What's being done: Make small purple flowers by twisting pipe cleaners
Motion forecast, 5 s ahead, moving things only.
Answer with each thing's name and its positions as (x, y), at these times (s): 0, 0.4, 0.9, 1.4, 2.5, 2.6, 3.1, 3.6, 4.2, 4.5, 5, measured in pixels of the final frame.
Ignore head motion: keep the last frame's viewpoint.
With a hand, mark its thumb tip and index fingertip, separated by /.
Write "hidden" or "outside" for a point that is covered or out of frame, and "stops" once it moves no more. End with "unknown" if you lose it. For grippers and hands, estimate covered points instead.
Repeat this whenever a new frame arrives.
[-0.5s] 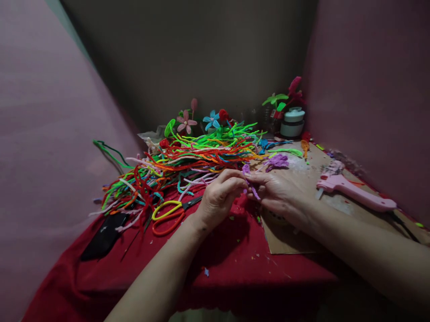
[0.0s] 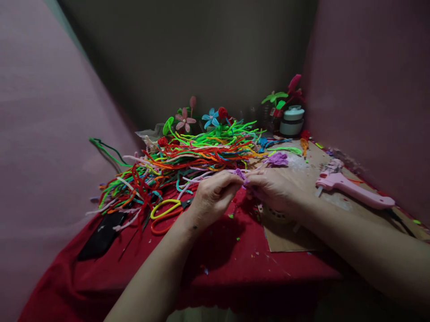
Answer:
left hand: (239, 187)/(246, 185) (235, 192)/(239, 193) (234, 197)/(240, 198) (241, 185)/(233, 173) (239, 185)/(238, 186) (240, 187)/(241, 183) (237, 187)/(243, 173) (240, 195)/(238, 196) (239, 180)/(236, 189) (240, 192)/(239, 185) (243, 183)/(242, 190)
right hand: (246, 186)/(250, 187) (245, 189)/(243, 193) (244, 191)/(239, 199) (240, 184)/(238, 186) (237, 184)/(237, 181) (238, 183)/(238, 179) (243, 180)/(244, 176) (239, 176)/(243, 181) (243, 170)/(247, 176) (244, 170)/(246, 174) (239, 173)/(242, 178)

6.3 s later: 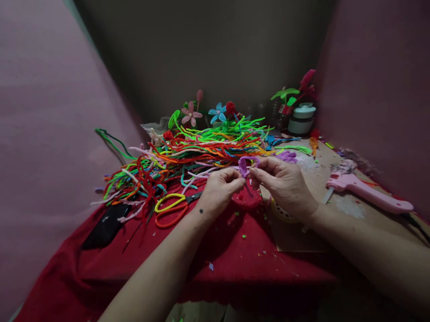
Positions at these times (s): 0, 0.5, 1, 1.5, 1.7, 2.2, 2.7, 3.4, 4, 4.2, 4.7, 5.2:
purple pipe cleaner petal: (247, 165) (243, 168) (244, 167) (244, 168) (245, 167) (250, 166) (247, 169) (244, 179) (243, 184) (242, 186) (242, 185) (241, 191)
left hand: (246, 180)/(244, 187) (244, 181)/(242, 189) (242, 180)/(243, 187) (243, 181)/(247, 184) (244, 181)/(249, 184) (244, 178)/(245, 183) (243, 179)/(244, 181) (244, 171)/(237, 178) (245, 173)/(239, 180) (241, 175)/(238, 182) (239, 177)/(239, 182) (238, 184)/(238, 186)
right hand: (251, 168)/(251, 174) (251, 178)/(246, 182) (248, 170)/(249, 184) (246, 175)/(247, 185) (244, 175)/(246, 185) (246, 174)/(250, 179) (247, 174)/(250, 182) (243, 184)/(250, 195) (243, 188)/(249, 198) (245, 190)/(250, 199) (247, 193)/(249, 201) (246, 197)/(250, 204)

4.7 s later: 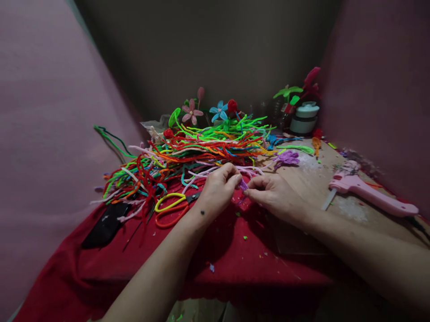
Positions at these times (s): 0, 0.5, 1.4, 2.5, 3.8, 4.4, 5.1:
purple pipe cleaner petal: (244, 186) (243, 191) (245, 188) (245, 184) (247, 177) stops
left hand: (241, 178)/(241, 183) (240, 185)/(240, 187) (251, 178)/(242, 187) (247, 175)/(243, 182) (244, 169)/(243, 178) (250, 181)/(242, 186) (244, 188)/(244, 193)
right hand: (249, 194)/(251, 202) (248, 198)/(252, 205) (250, 187)/(257, 199) (242, 189)/(244, 197) (256, 187)/(262, 195) (247, 184)/(251, 190) (250, 189)/(250, 194)

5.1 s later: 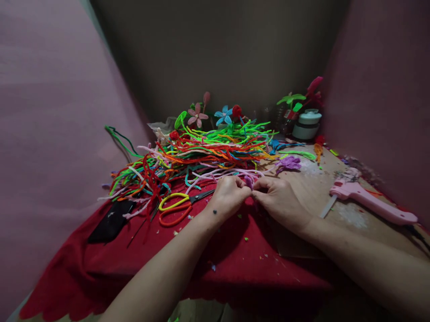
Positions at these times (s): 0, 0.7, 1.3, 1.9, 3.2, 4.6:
purple pipe cleaner petal: (249, 182) (248, 182) (248, 183) (247, 186) (251, 182) (258, 174)
left hand: (247, 191)/(246, 195) (251, 191)/(240, 190) (250, 192)/(240, 190) (252, 179)/(250, 185) (238, 162)/(234, 174) (259, 188)/(256, 194)
right hand: (252, 191)/(252, 197) (248, 189)/(256, 194) (247, 193)/(253, 193) (247, 193)/(249, 197) (250, 190)/(261, 199) (254, 179)/(257, 181)

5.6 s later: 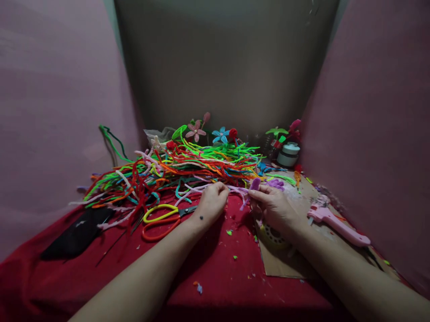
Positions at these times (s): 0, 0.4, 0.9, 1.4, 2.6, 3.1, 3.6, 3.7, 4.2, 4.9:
purple pipe cleaner petal: (253, 188) (243, 202) (240, 206) (239, 208) (242, 200) (247, 193) (248, 194) stops
left hand: (234, 194)/(233, 199) (243, 193)/(244, 195) (243, 192)/(237, 198) (244, 193)/(238, 198) (232, 178)/(229, 189) (243, 191)/(240, 198) (248, 201)/(246, 206) (247, 202)/(247, 205) (244, 205)/(244, 206) (244, 197)/(246, 202)
right hand: (249, 192)/(253, 199) (239, 206)/(250, 216) (241, 214)/(248, 221) (241, 206)/(243, 214) (242, 207)/(250, 213) (245, 198)/(249, 199) (248, 195)/(249, 198) (248, 194)/(250, 201) (245, 202)/(248, 210) (249, 199)/(254, 204)

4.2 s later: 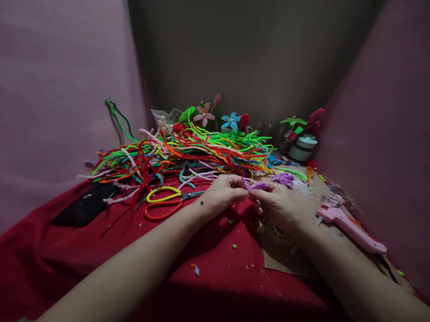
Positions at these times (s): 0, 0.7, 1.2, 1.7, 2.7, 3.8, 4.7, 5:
left hand: (249, 195)/(249, 197) (249, 187)/(251, 193) (249, 194)/(247, 198) (241, 177)/(241, 181) (244, 192)/(243, 196) (253, 193)/(250, 204) (256, 188)/(249, 194) (254, 188)/(247, 196)
right hand: (250, 192)/(253, 201) (255, 189)/(259, 196) (252, 191)/(259, 199) (257, 190)/(268, 198) (255, 187)/(258, 195) (261, 177)/(257, 171) (263, 175)/(259, 181) (255, 181)/(250, 185)

